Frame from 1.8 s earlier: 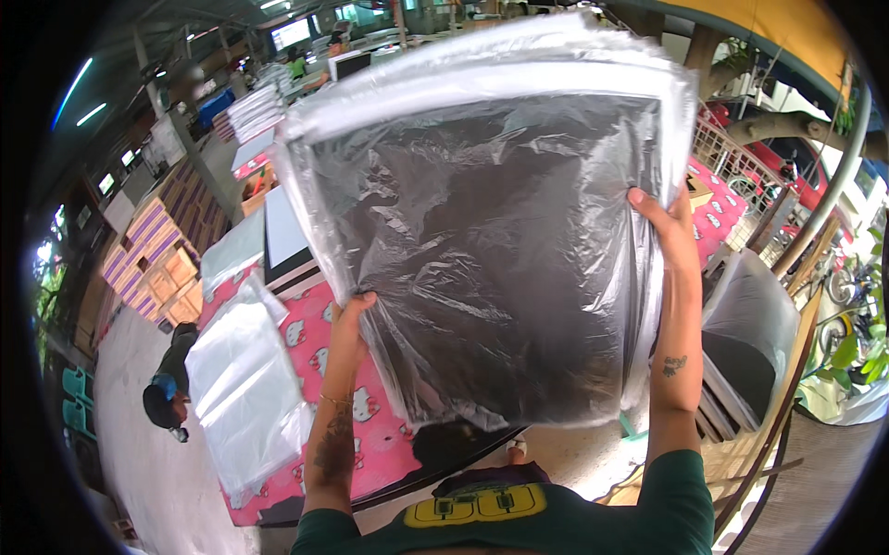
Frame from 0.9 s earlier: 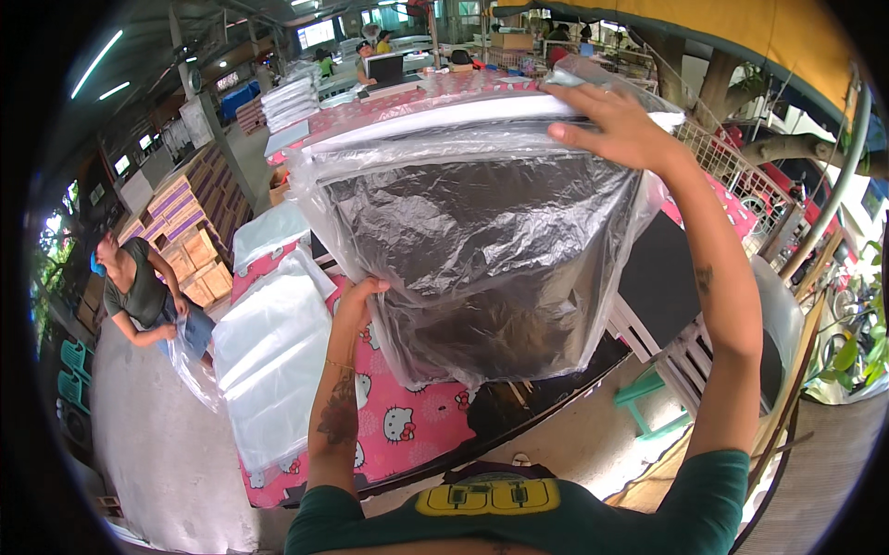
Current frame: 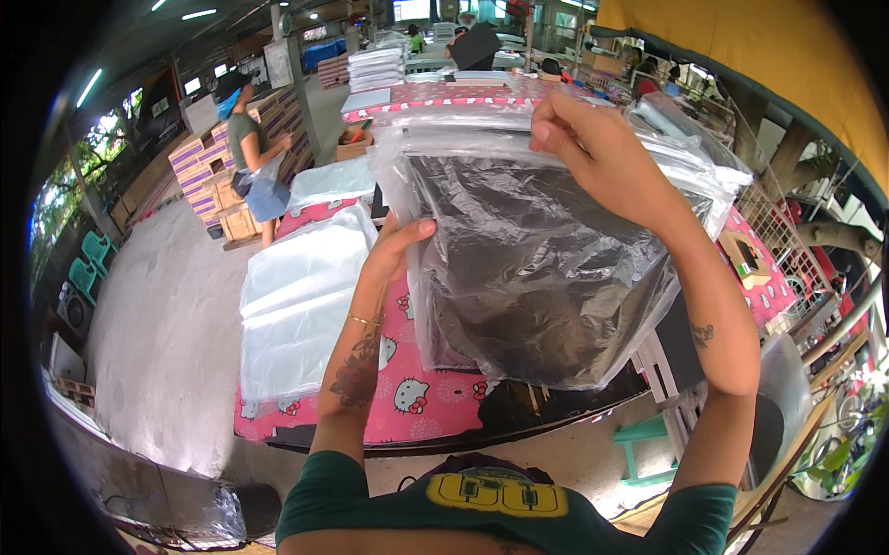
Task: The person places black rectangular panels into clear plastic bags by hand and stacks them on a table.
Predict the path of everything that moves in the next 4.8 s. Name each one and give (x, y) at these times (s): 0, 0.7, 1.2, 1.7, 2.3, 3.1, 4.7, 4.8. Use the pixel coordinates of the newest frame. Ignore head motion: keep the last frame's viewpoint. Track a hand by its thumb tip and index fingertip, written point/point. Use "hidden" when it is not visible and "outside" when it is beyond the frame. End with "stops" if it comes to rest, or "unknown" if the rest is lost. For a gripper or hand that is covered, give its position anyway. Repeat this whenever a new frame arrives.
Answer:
left hand: (427, 225)/(425, 193) (431, 247)/(430, 203) (423, 253)/(421, 211) (409, 248)/(419, 231) (404, 237)/(401, 210) (404, 278)/(402, 284) (397, 296)/(401, 285) (399, 300)/(405, 289)
right hand: (537, 149)/(547, 136) (414, 221)/(407, 175) (742, 249)/(750, 223) (623, 355)/(623, 358) (665, 288)/(671, 256) (678, 284)/(675, 268) (680, 289)/(681, 291) (679, 290)/(681, 293)

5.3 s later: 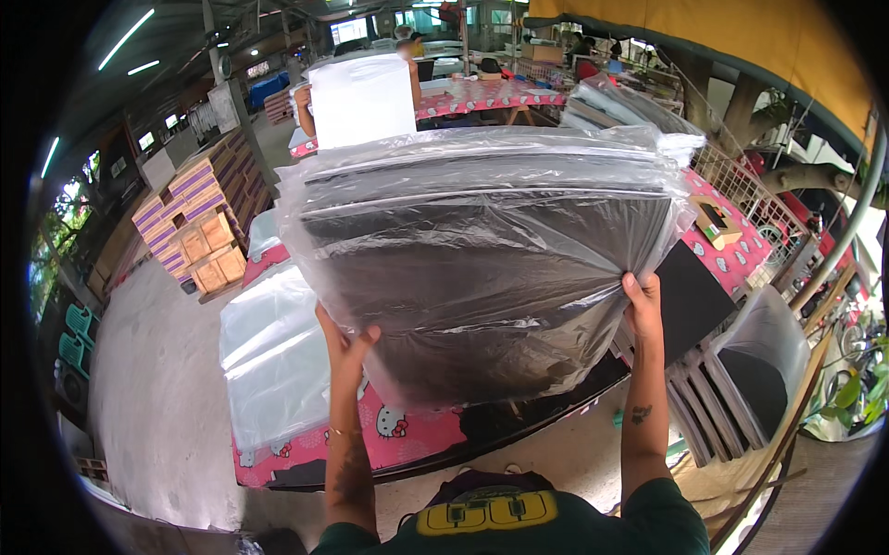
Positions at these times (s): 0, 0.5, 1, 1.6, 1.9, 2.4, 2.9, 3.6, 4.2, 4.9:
stack of plastic-bagged black panels: (479, 271) (489, 263) (496, 257) (511, 264) (509, 260) (544, 323) (519, 255) (502, 269) (490, 294) (534, 358)
left hand: (375, 326)/(344, 294) (370, 304)/(363, 276) (374, 293)/(363, 268) (390, 303)/(385, 273) (387, 317)/(381, 285) (352, 343)/(349, 317) (342, 294)/(335, 274) (360, 271)/(349, 252) (379, 319)/(377, 297) (338, 368)/(323, 347)
right hand: (626, 278)/(619, 269) (608, 290)/(605, 267) (616, 296)/(625, 273) (678, 280)/(657, 247) (660, 159)/(648, 162) (668, 209)/(665, 211) (646, 146)/(641, 154) (596, 312)/(597, 301) (615, 283)/(617, 261) (659, 303)/(653, 284)

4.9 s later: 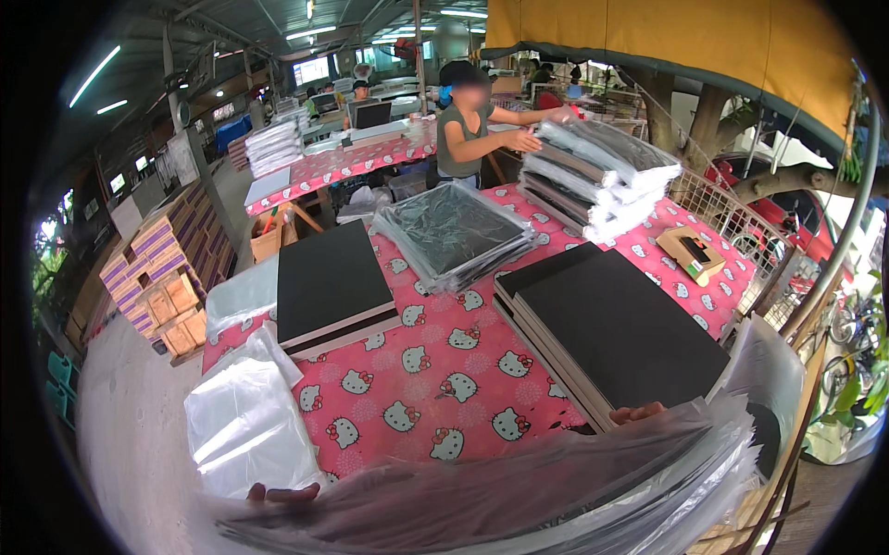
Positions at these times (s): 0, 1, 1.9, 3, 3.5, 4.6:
stack of plastic-bagged black panels: (507, 493) (456, 390) (478, 397) (779, 341) (797, 350) (763, 394)
left hand: (302, 496)/(284, 469) (297, 415)/(295, 384) (325, 437)/(330, 420) (746, 218)/(728, 224) (815, 277)/(806, 270) (771, 340)/(763, 335)
right hand: (652, 414)/(645, 383) (669, 378)/(640, 349) (600, 459)/(618, 407) (808, 402)/(799, 396) (775, 399)/(765, 394) (743, 410)/(727, 418)

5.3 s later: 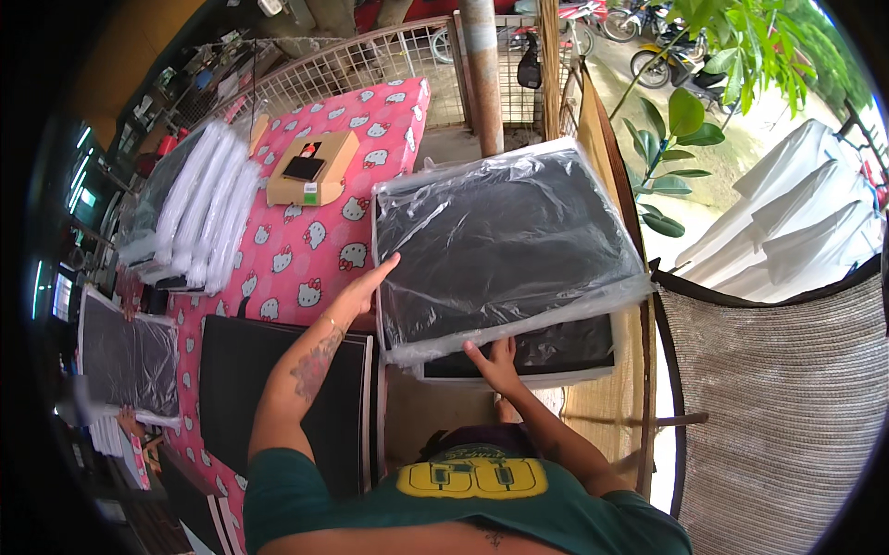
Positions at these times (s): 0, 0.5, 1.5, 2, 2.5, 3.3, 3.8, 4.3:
stack of bare black panels: (285, 409) (285, 409) (285, 409) (285, 409) (285, 409) (285, 409) (303, 420) (300, 417)
left hand: (395, 256)/(402, 272) (395, 252)/(405, 266) (402, 244)/(393, 254) (397, 234)/(397, 244) (390, 231)/(391, 244) (409, 242)/(402, 251) (200, 344)/(191, 336) (280, 502)/(294, 494)
right hand: (465, 349)/(491, 321) (456, 375)/(472, 344) (605, 225)/(614, 237) (605, 228)/(600, 236) (606, 244)/(607, 249) (612, 256)/(615, 262) (450, 327)/(453, 293) (359, 382)/(377, 366)

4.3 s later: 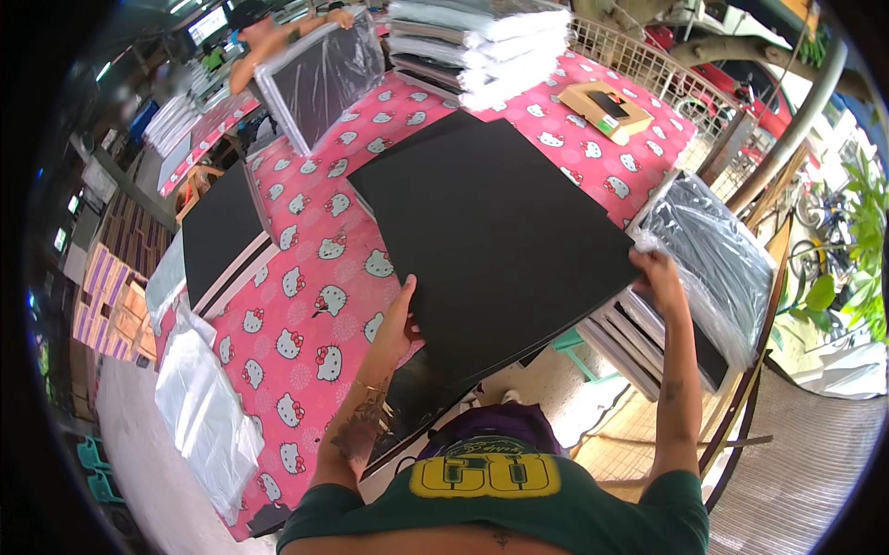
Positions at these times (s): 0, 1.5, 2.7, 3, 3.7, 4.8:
stack of bare black panels: (493, 243) (250, 329) (154, 339) (189, 364) (154, 351) (298, 434)
left hand: (415, 286)/(426, 293) (240, 442)/(238, 419) (184, 517)/(168, 506) (206, 524)/(192, 525) (210, 500)/(211, 476) (264, 461)/(286, 469)
right hand: (635, 253)/(635, 257) (359, 393)/(363, 355) (274, 351)/(264, 357) (279, 386)/(259, 383) (301, 356)/(314, 353) (379, 405)/(406, 392)

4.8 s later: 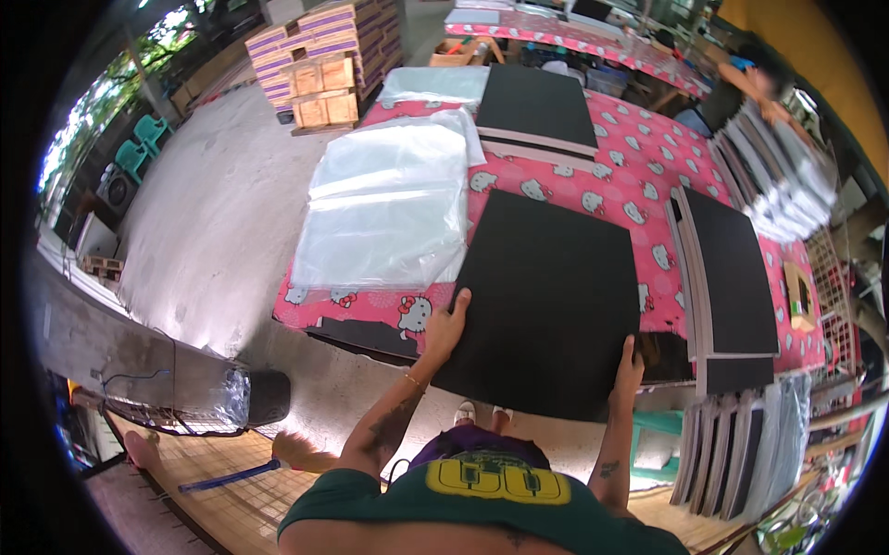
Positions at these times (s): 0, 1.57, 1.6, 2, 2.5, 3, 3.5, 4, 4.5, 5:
clear plastic bag: hidden (635, 336) (630, 332) (555, 342) (554, 416) (569, 403) (517, 392) (633, 439) (567, 430) (519, 420)
clear plastic bag: hidden (187, 196) (226, 188) (408, 229) stops
left hand: (466, 293)/(452, 317) (284, 198)/(280, 194) (310, 194)/(300, 191) (510, 307)/(505, 319) (546, 404)/(567, 343) (503, 340)/(513, 311) (390, 387)/(385, 380) (477, 456)/(475, 431) (466, 398)/(485, 392) (427, 382)/(433, 363)
right hand: (629, 342)/(626, 350) (690, 340)/(667, 313) (671, 335)/(656, 313) (615, 361)/(597, 352) (577, 427)/(587, 403) (616, 447)/(618, 437) (633, 449)/(634, 447) (751, 439)/(717, 440) (654, 459)/(638, 443) (602, 433)/(617, 410)

